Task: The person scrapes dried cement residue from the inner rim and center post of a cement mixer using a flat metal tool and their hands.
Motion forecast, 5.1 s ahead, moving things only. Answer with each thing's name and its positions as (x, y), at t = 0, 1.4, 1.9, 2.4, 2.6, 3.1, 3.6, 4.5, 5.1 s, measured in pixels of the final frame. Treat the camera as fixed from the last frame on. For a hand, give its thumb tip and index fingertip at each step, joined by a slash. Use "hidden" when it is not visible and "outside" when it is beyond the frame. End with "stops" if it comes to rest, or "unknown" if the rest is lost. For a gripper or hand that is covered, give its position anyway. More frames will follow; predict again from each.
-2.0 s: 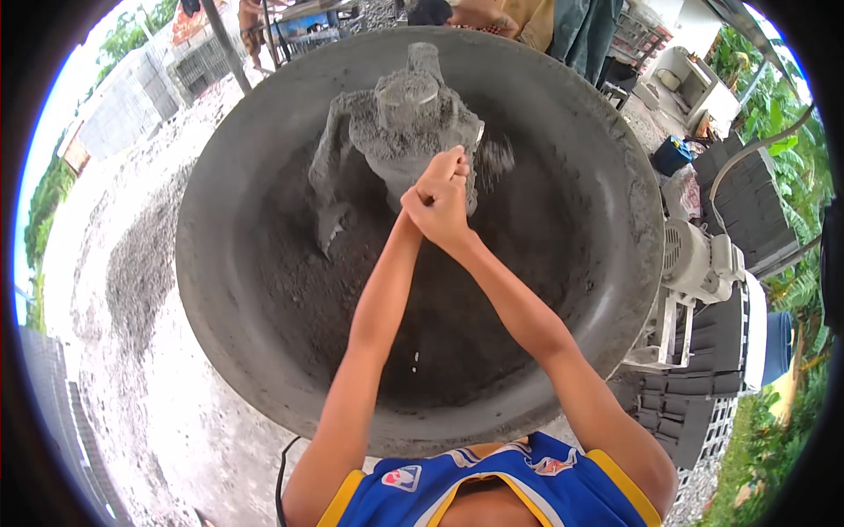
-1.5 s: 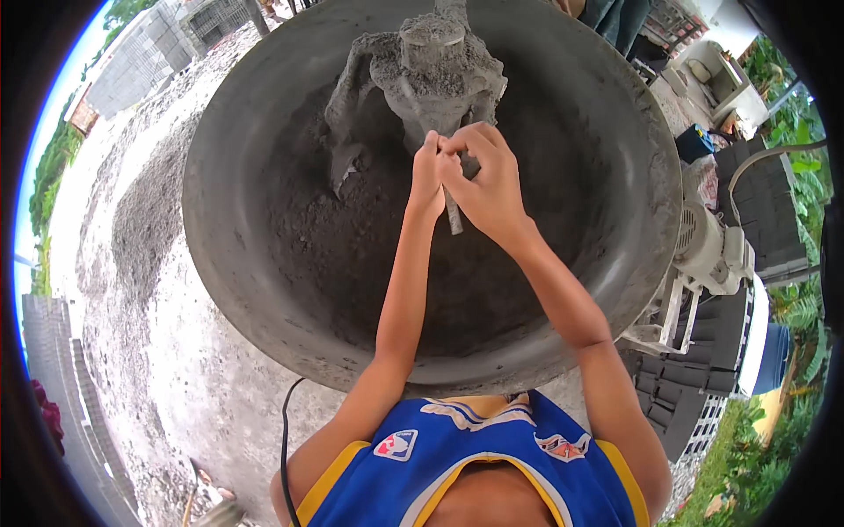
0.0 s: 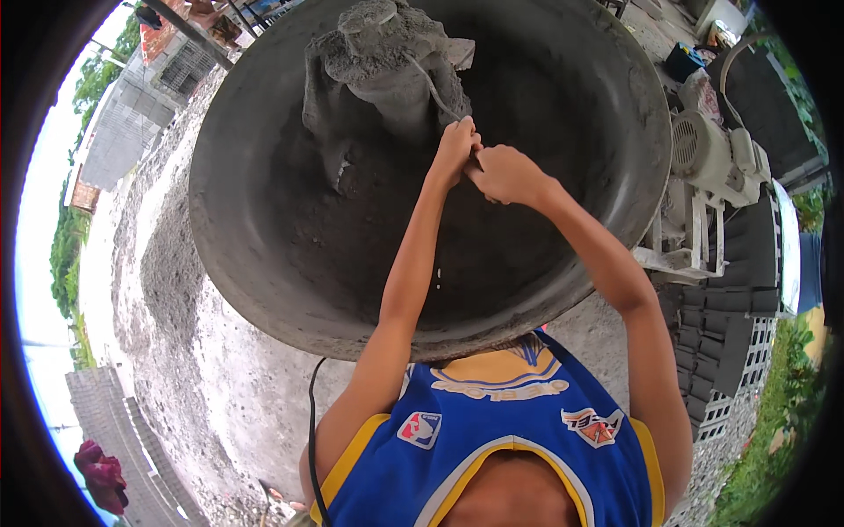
flat metal scraper tool: (455, 120) (438, 134) (423, 112) (431, 109) (448, 109) (445, 113) (443, 114) (439, 118) (448, 118)
left hand: (469, 122)/(471, 136) (443, 108)/(445, 121) (438, 85)/(435, 99) (445, 82)/(443, 95) (453, 83)/(453, 95) (455, 94)/(456, 108) (451, 93)/(452, 104) (451, 99)/(455, 105) (444, 89)/(454, 100)
right hand: (473, 171)/(491, 187) (457, 163)/(457, 160) (445, 165)/(447, 161) (451, 162)/(464, 158) (452, 163)/(466, 159) (448, 169)/(470, 172) (444, 170)/(468, 172) (448, 167)/(467, 170) (439, 167)/(463, 171)

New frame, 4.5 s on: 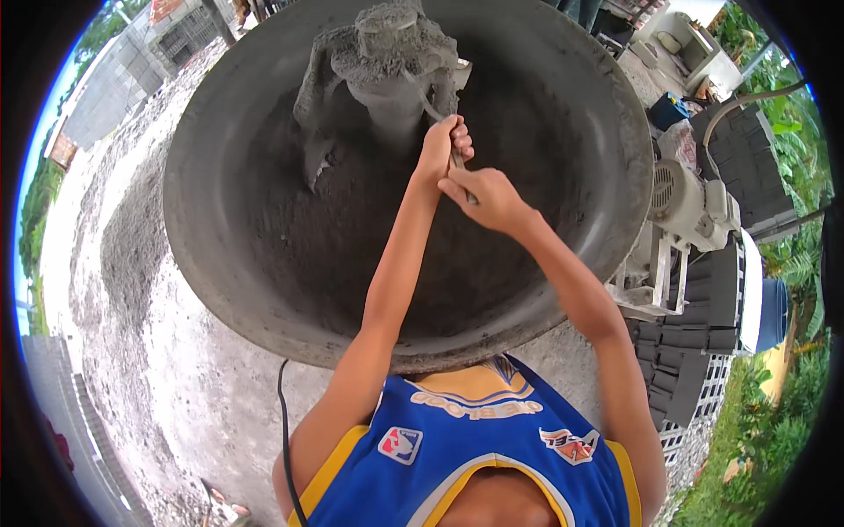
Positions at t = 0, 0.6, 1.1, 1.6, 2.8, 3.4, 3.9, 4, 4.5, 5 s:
flat metal scraper tool: (444, 132) (454, 133) (450, 139) (442, 138) (435, 111) (432, 139) (431, 121) (444, 115) (445, 103) (440, 93)
left hand: (457, 115)/(461, 122) (453, 105)/(461, 117) (449, 107)/(459, 114) (445, 108)/(456, 113) (456, 112)/(453, 129) (453, 118)/(449, 142) (438, 103)/(454, 121) (448, 100)/(461, 116) (456, 93)/(468, 100) (452, 91)/(471, 103)
right hand: (447, 181)/(463, 187) (439, 180)/(460, 188) (438, 186)/(457, 193) (433, 190)/(448, 196) (424, 166)/(442, 173) (425, 177)/(436, 180) (426, 163)/(440, 174) (440, 149)/(446, 165) (483, 138)/(477, 129) (479, 150)/(475, 129)

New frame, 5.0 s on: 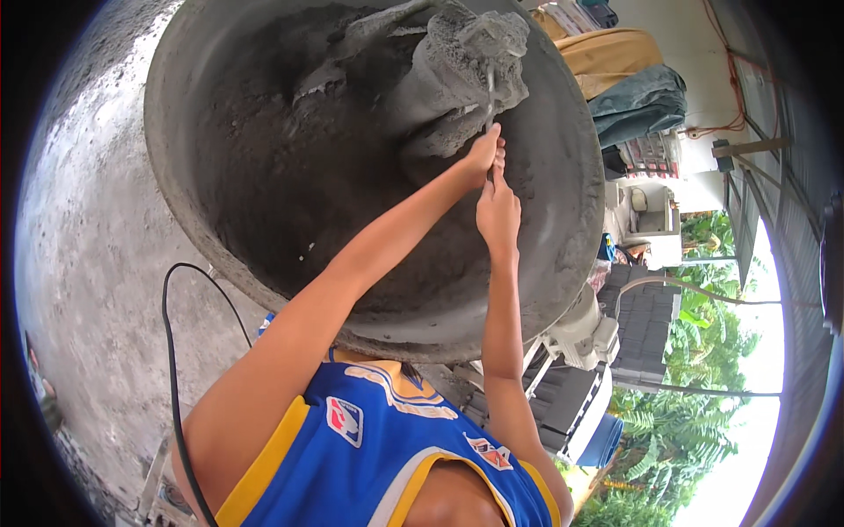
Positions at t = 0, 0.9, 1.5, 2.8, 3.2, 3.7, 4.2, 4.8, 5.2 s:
flat metal scraper tool: (491, 121) (488, 124) (506, 124) (556, 123) (540, 126) (509, 136) (553, 113) (547, 91) (553, 94)
left hand: (496, 126)/(500, 145) (486, 119)/(489, 136) (502, 124)/(503, 139) (547, 119)/(533, 135) (546, 118)/(532, 134) (509, 113)/(513, 122) (560, 115)/(564, 118) (547, 86)/(556, 91) (546, 85)/(560, 96)
right hand: (489, 185)/(494, 168) (479, 178)/(480, 162) (492, 179)/(491, 161) (507, 164)/(492, 161) (504, 162)/(489, 158) (537, 162)/(518, 158) (633, 145)/(612, 169) (658, 116)/(619, 129) (659, 119)/(625, 128)

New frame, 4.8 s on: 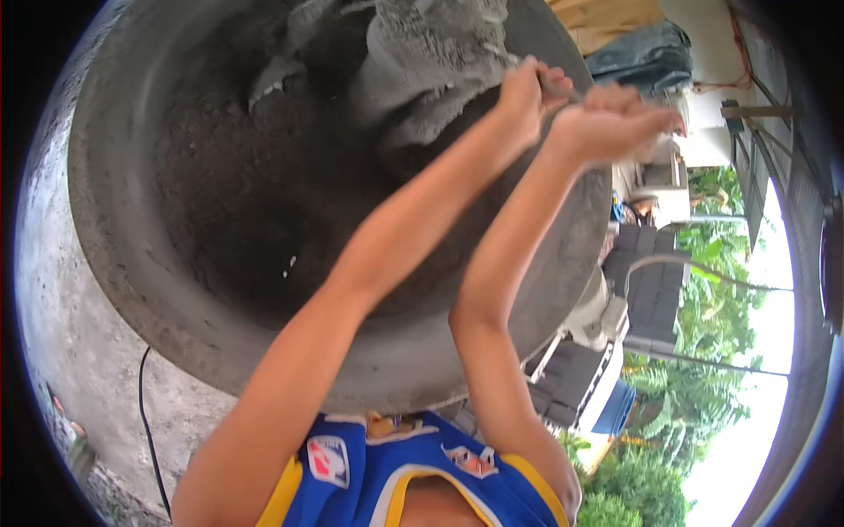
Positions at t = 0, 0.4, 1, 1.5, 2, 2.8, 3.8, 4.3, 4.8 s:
flat metal scraper tool: (551, 83) (560, 86) (566, 93) (560, 111) (538, 140) (526, 142) (507, 135) (508, 143) (515, 159)
left hand: (551, 70)/(563, 77) (550, 69)/(569, 83) (557, 80)/(565, 89) (542, 82)/(548, 93) (527, 110)/(531, 126) (510, 111)/(515, 129) (501, 107)/(502, 124) (497, 112)/(498, 129) (506, 118)/(507, 138)
right hand: (704, 137)/(650, 147) (702, 133)/(655, 140) (695, 125)/(650, 141) (656, 141)/(617, 158) (621, 191)/(585, 206) (600, 218)/(562, 229) (542, 205)/(531, 212) (551, 198)/(536, 215) (567, 201)/(542, 223)

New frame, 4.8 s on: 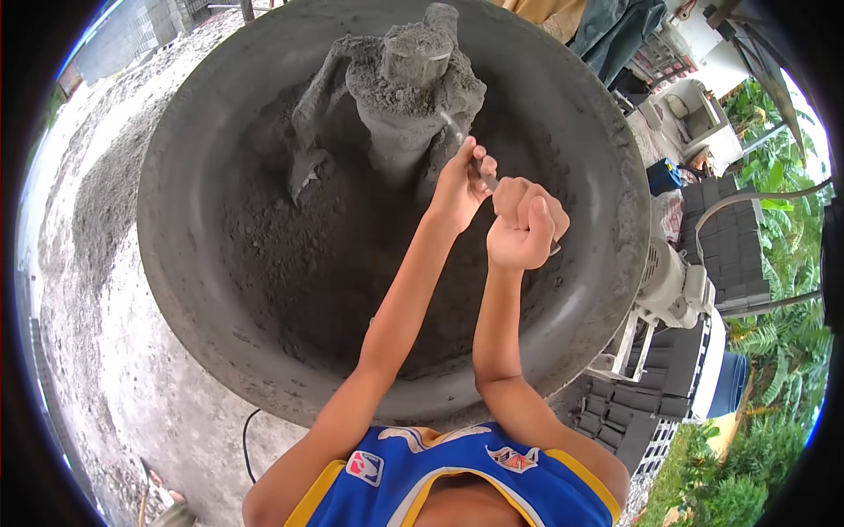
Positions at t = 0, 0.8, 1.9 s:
flat metal scraper tool: (479, 167) (430, 157) (428, 140)
left hand: (467, 131)/(474, 150) (429, 129)/(431, 147) (433, 106)/(434, 128)
right hand: (527, 186)/(519, 217) (421, 197)/(414, 217) (396, 185)/(403, 202)

